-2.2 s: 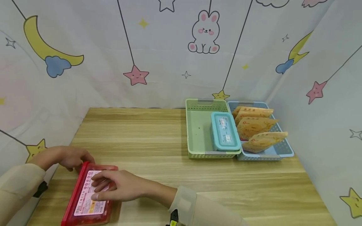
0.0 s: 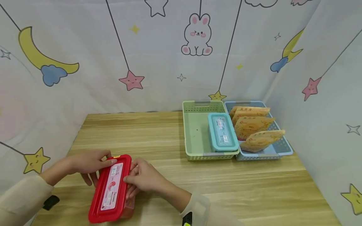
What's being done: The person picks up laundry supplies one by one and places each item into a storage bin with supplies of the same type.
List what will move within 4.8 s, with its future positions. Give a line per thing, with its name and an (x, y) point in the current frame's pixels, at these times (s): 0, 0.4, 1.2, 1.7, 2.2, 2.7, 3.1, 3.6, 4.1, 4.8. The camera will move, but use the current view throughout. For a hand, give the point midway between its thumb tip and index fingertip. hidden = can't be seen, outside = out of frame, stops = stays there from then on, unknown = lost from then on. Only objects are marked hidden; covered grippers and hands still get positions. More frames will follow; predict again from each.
red-lidded laundry pod box: (113, 189) (118, 183) (129, 170) (140, 153) (151, 145) (157, 140) (164, 135) (174, 129) (183, 124) (193, 121)
left hand: (112, 164) (115, 164) (122, 159) (133, 144) (141, 138) (146, 132) (153, 126) (162, 120) (171, 114) (180, 111)
right hand: (123, 175) (130, 169) (141, 157) (150, 144) (160, 135) (166, 132) (173, 125) (182, 120) (191, 115) (200, 112)

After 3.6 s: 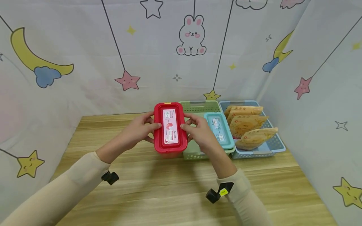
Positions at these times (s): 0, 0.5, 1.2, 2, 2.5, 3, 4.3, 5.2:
red-lidded laundry pod box: (170, 128) (179, 124) (189, 121) (195, 123) (195, 127) (195, 130) (194, 133) (194, 133)
left hand: (159, 120) (167, 114) (176, 111) (182, 113) (183, 117) (184, 126) (183, 130) (183, 131)
right hand: (178, 119) (187, 114) (196, 111) (201, 114) (201, 120) (201, 125) (199, 128) (198, 129)

